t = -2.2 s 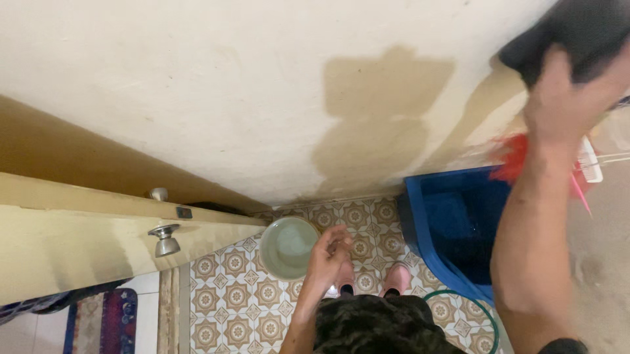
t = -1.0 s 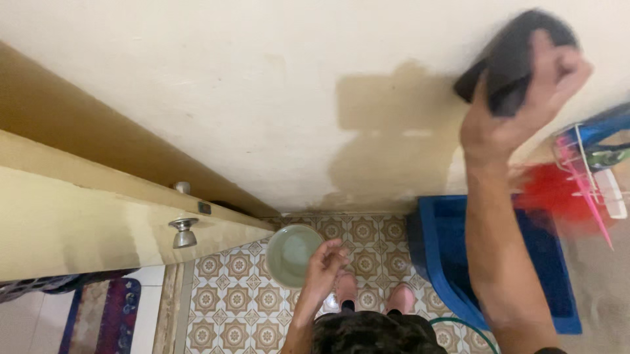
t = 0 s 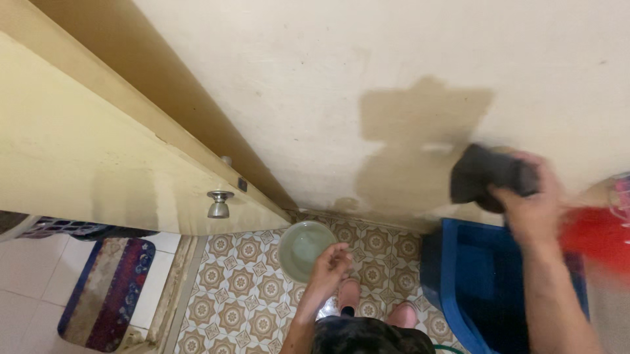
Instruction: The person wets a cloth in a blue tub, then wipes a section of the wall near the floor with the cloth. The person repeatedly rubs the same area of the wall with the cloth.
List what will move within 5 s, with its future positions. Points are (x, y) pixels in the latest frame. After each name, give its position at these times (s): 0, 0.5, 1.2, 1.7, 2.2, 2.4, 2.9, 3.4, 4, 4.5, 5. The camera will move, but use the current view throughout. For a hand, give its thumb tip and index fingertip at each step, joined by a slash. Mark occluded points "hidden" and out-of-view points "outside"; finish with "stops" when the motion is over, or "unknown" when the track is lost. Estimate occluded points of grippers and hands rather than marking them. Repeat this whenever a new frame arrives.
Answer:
dark grey cleaning cloth: (490, 178) (547, 61) (331, 167) (400, 206) (416, 91) (352, 77) (308, 168) (384, 205) (353, 287) (331, 240) outside
left hand: (349, 258)/(348, 246) (339, 264)/(338, 252) (310, 274)/(308, 260) (316, 270)/(315, 257) (321, 268)/(320, 256) (313, 274)/(312, 262) (302, 288)/(299, 277) (301, 291)/(299, 278) (335, 293)/(325, 271) (324, 237)/(323, 221) outside
right hand: (494, 189)/(514, 161) (520, 87)/(564, 37) (327, 181)/(312, 167) (393, 212)/(382, 201) (412, 122)/(411, 81) (354, 108)/(336, 67) (305, 183)/(291, 169) (376, 214)/(370, 204) (367, 273)/(358, 262) (408, 267)/(406, 248) (451, 282)/(449, 273)

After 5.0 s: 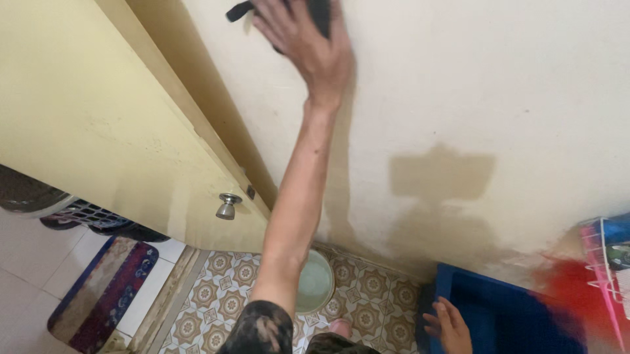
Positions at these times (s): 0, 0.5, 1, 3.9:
dark grey cleaning cloth: (293, 14) (475, 40) (245, 3) (389, 5)
left hand: outside (486, 67)/(516, 25) outside (427, 37)/outside
right hand: (441, 303)/(440, 297) (443, 290)/(435, 284) (440, 291)/(433, 288) (415, 269)/(408, 269)

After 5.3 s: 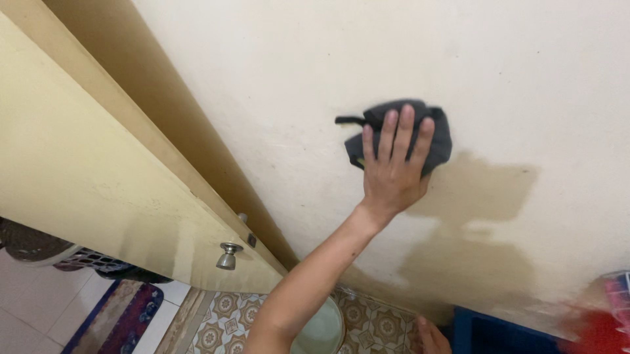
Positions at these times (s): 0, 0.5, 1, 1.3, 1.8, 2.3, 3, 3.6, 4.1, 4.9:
dark grey cleaning cloth: (400, 136) (425, 49) (421, 99) (419, 124) (419, 278) (481, 254) (494, 149) (579, 86) (526, 179) outside
left hand: (425, 150)/(429, 114) (458, 58)/(451, 10) unknown
right hand: (429, 306)/(423, 303) (432, 312)/(426, 309) (432, 315)/(430, 309) (451, 267)/(449, 248) (450, 256)/(450, 225) (480, 253)/(486, 228) (436, 164)/(451, 126) (483, 111)/(519, 63) (469, 182)/(494, 150) (537, 35)/outside

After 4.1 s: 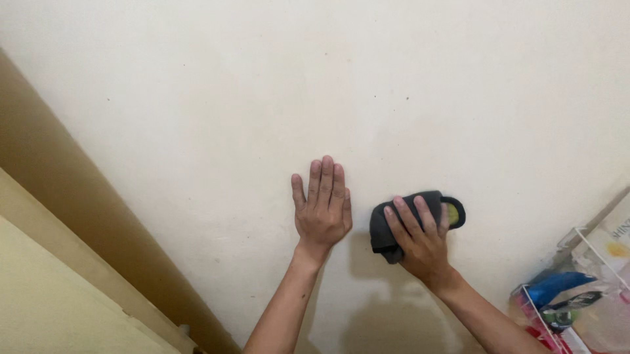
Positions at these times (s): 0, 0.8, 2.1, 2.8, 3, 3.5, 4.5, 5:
dark grey cleaning cloth: (413, 222) (428, 104) (494, 135) (466, 191) (528, 102) (489, 166) (409, 232) (394, 60)
left hand: (344, 190)/(336, 163) (341, 184)/(335, 158) (342, 188)/(336, 160) (347, 189)/(343, 160) (365, 194)/(362, 165) (399, 189)/(411, 160) (361, 315)/(357, 325) (348, 253)/(345, 231)
right hand: (379, 235)/(385, 207) (367, 137)/(388, 88) (436, 150)/(468, 112) (424, 199)/(446, 168) (458, 117)/(496, 71) (434, 179)/(476, 138) (378, 244)/(388, 219) (351, 83)/(351, 38)

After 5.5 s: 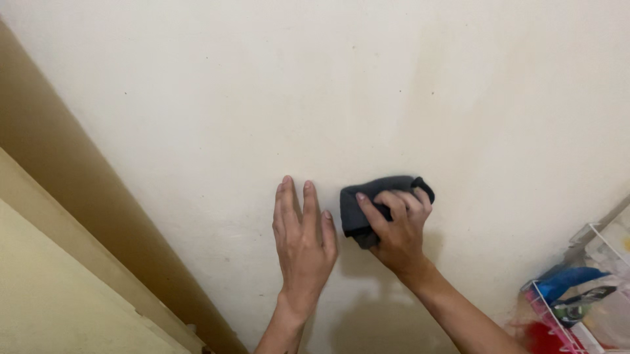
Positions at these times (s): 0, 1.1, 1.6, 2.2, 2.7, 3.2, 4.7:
dark grey cleaning cloth: (382, 206) (394, 189) (413, 245) (553, 80) (446, 261) (559, 133) (468, 346)
left hand: (323, 214)/(308, 184) (317, 211)/(302, 180) (319, 210)/(300, 181) (316, 208)/(297, 180) (319, 208)/(297, 178) (380, 229)/(365, 190) (460, 351)/(452, 327)
right hand: (352, 220)/(358, 197) (365, 200)/(381, 175) (401, 250)/(401, 234) (536, 100)/(562, 63) (429, 265)/(444, 245) (539, 144)/(567, 117) (488, 329)/(472, 309)

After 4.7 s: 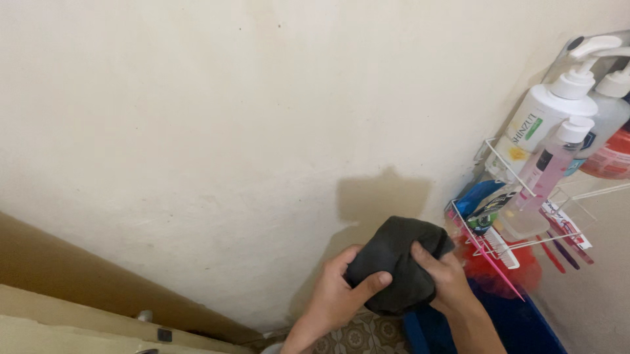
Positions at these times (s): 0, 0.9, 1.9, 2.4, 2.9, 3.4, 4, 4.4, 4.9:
dark grey cleaning cloth: (399, 265) (375, 264) (412, 87) (377, 177) (407, 17) (382, 190) (425, 76) (376, 196) (366, 193)
left hand: (385, 274)/(380, 254) (366, 264)/(369, 257) (298, 145)/(284, 116) (298, 146)/(282, 117) (297, 147)/(282, 117) (298, 143)/(284, 113) (294, 146)/(280, 116) (295, 148)/(280, 119) (292, 150)/(274, 123)
right hand: (416, 244)/(403, 231) (361, 304)/(384, 252) (420, 115)/(416, 71) (382, 187)/(364, 170) (425, 56)/(405, 10) (389, 197)/(378, 179) (423, 89)/(422, 64) (378, 208)/(370, 191) (367, 205)/(359, 185)

